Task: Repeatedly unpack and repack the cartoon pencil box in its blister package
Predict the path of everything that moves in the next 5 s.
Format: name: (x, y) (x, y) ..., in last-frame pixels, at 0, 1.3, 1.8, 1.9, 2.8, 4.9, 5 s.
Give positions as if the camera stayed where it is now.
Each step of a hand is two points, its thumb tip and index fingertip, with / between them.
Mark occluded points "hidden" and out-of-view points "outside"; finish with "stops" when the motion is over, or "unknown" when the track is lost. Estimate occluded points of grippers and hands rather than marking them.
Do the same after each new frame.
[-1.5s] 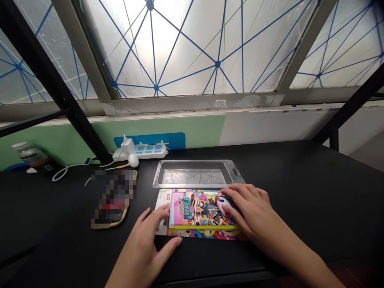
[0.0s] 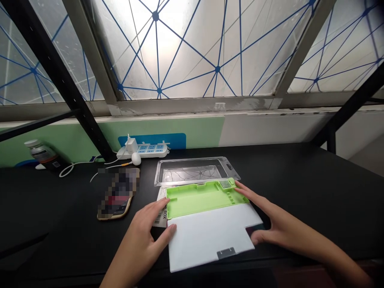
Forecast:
green cartoon pencil box: (205, 203) (193, 154) (194, 169) (194, 169) (198, 168) (187, 179) (187, 179)
printed cartoon backing card: (162, 210) (162, 210) (162, 210) (162, 210) (162, 210) (242, 181) (238, 180)
clear plastic blister tray: (196, 170) (196, 170) (196, 170) (196, 170) (196, 170) (178, 173) (181, 173)
left hand: (170, 221)/(168, 199) (174, 166)/(171, 150) (174, 178)/(172, 163) (174, 179)/(172, 164) (178, 183)/(172, 165) (183, 180)/(180, 178) (182, 180)/(181, 174)
right hand: (249, 235)/(235, 189) (222, 165)/(221, 155) (221, 172)/(219, 162) (223, 171)/(220, 161) (224, 172)/(222, 160) (238, 169)/(244, 178) (229, 163)/(231, 168)

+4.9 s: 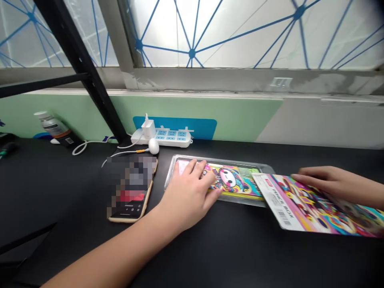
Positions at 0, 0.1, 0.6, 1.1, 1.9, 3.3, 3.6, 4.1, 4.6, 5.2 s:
green cartoon pencil box: (219, 179) (219, 179) (219, 179) (219, 179) (238, 198) hidden (243, 177) (235, 189) (235, 184) (245, 178)
printed cartoon backing card: (321, 206) (317, 206) (339, 208) (346, 209) (329, 218) (257, 198) (254, 186) (247, 213) (250, 191) (257, 167)
clear plastic blister tray: (220, 182) (224, 182) (236, 191) (238, 191) (253, 203) hidden (249, 178) (242, 193) (246, 186) (251, 183)
left hand: (221, 188)/(213, 182) (220, 188)/(215, 177) (217, 193)/(222, 178) (216, 194)/(223, 177) (212, 173)/(212, 162) (198, 168)/(190, 149) (197, 156)/(208, 164) (207, 199)/(212, 170) (203, 191)/(221, 166) (208, 185)/(218, 158)
right hand: (298, 182)/(302, 193) (287, 171)/(284, 177) (290, 178)/(291, 185) (295, 177)/(298, 182) (303, 206)/(281, 184) (290, 191)/(291, 181) (305, 195)/(321, 193) (295, 226)/(300, 217) (285, 191)/(282, 161) (297, 195)/(299, 159)

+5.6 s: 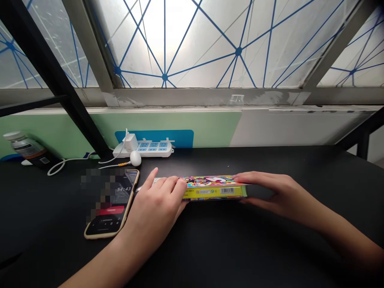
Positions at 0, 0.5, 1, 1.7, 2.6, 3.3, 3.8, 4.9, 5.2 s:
green cartoon pencil box: (204, 191) hidden hidden (203, 182) (203, 182) (203, 182) (196, 181) (210, 181) (222, 229)
printed cartoon backing card: (203, 181) (199, 193) (202, 193) (251, 195) outside (224, 234) (216, 234) stops
clear plastic blister tray: (205, 194) hidden hidden (183, 201) (207, 184) (203, 180) stops
left hand: (181, 197)/(185, 189) (186, 214)/(187, 199) (201, 219)/(186, 174) (201, 215)/(188, 175) (190, 187)/(184, 169) (191, 187)/(186, 168) (191, 185)/(187, 169) (189, 186)/(190, 173) (189, 249)/(201, 233)
right hand: (245, 201)/(235, 182) (246, 206)/(235, 197) (228, 232)/(208, 194) (225, 227)/(207, 194) outside/(190, 268) (192, 246)/(177, 223) (206, 189)/(205, 190) (251, 190)/(246, 177) (282, 249)/(261, 245)

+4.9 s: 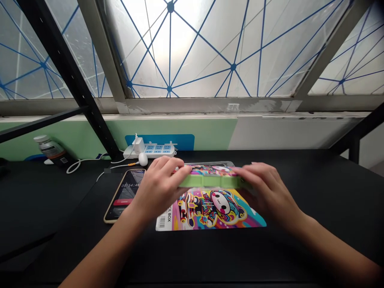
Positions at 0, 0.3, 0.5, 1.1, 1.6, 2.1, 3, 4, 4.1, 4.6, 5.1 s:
green cartoon pencil box: (205, 177) (215, 215) (211, 216) (218, 217) (217, 216) (214, 217) (204, 211) (212, 211) (212, 212) (216, 208) (197, 171)
left hand: (188, 180)/(190, 170) (188, 229)/(198, 217) (185, 240)/(188, 207) (178, 236)/(170, 192) (182, 237)/(178, 201) (180, 227)/(178, 207) (177, 225)/(166, 187) (165, 222)/(169, 196) (164, 224)/(168, 195) (181, 231)/(167, 190) (177, 180)/(170, 158)
right hand: (239, 185)/(233, 173) (262, 232)/(245, 227) (249, 229)/(241, 221) (249, 200)/(242, 198) (265, 233)/(243, 200) (243, 197)/(240, 198) (208, 197)/(210, 195) (257, 220)/(245, 196) (256, 222)/(246, 194) (265, 216)/(257, 192) (226, 173)/(221, 161)

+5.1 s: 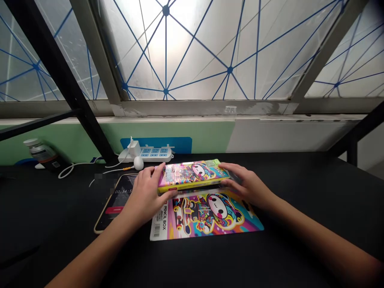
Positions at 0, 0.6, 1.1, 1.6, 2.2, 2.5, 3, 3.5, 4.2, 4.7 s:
green cartoon pencil box: (194, 175) (196, 182) (187, 191) (187, 191) (187, 191) (187, 191) (187, 191) (187, 191) (201, 198) hidden
printed cartoon backing card: (204, 214) (204, 214) (205, 217) (216, 228) (228, 239) (261, 200) (270, 198) (268, 202) (262, 203) (207, 199)
clear plastic blister tray: (197, 187) (197, 187) (197, 187) (197, 187) (192, 182) (191, 191) (193, 192) (194, 193) (205, 197) hidden
left hand: (173, 186)/(166, 162) (178, 190)/(171, 175) (184, 197)/(183, 182) (182, 191)/(178, 172) (181, 189)/(181, 179) (183, 195)/(182, 186) (183, 196)/(185, 184) (187, 196)/(188, 185) (170, 177)/(175, 167) (154, 173)/(169, 166)
right hand: (224, 178)/(219, 165) (226, 187)/(220, 176) (208, 258)/(188, 217) (208, 235)/(204, 212) (220, 205)/(229, 203) (243, 179)/(249, 185) (237, 178)/(242, 183) (232, 179)/(238, 185) (243, 194)/(237, 182) (182, 194)/(187, 183)

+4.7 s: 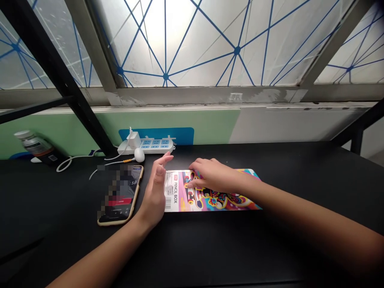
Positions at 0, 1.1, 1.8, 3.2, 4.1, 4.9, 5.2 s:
green cartoon pencil box: hidden (209, 173) (202, 183) hidden (202, 174) stops
printed cartoon backing card: (211, 190) (215, 180) (206, 198) (208, 181) (239, 179) (265, 236) (209, 210)
clear plastic blister tray: hidden (214, 172) (204, 185) hidden (183, 181) (205, 175) (206, 174)
left hand: (157, 164)/(172, 157) (179, 179)/(179, 181) (188, 194)/(184, 168) (195, 201)/(190, 169) (195, 201)/(185, 171) (185, 180)/(181, 167) (183, 180)/(181, 168)
right hand: (186, 185)/(190, 174) (245, 182)/(258, 180) (229, 195)/(221, 176) (212, 210)/(200, 181) (206, 214)/(193, 178) (236, 271)/(205, 244) (175, 249)/(167, 213)

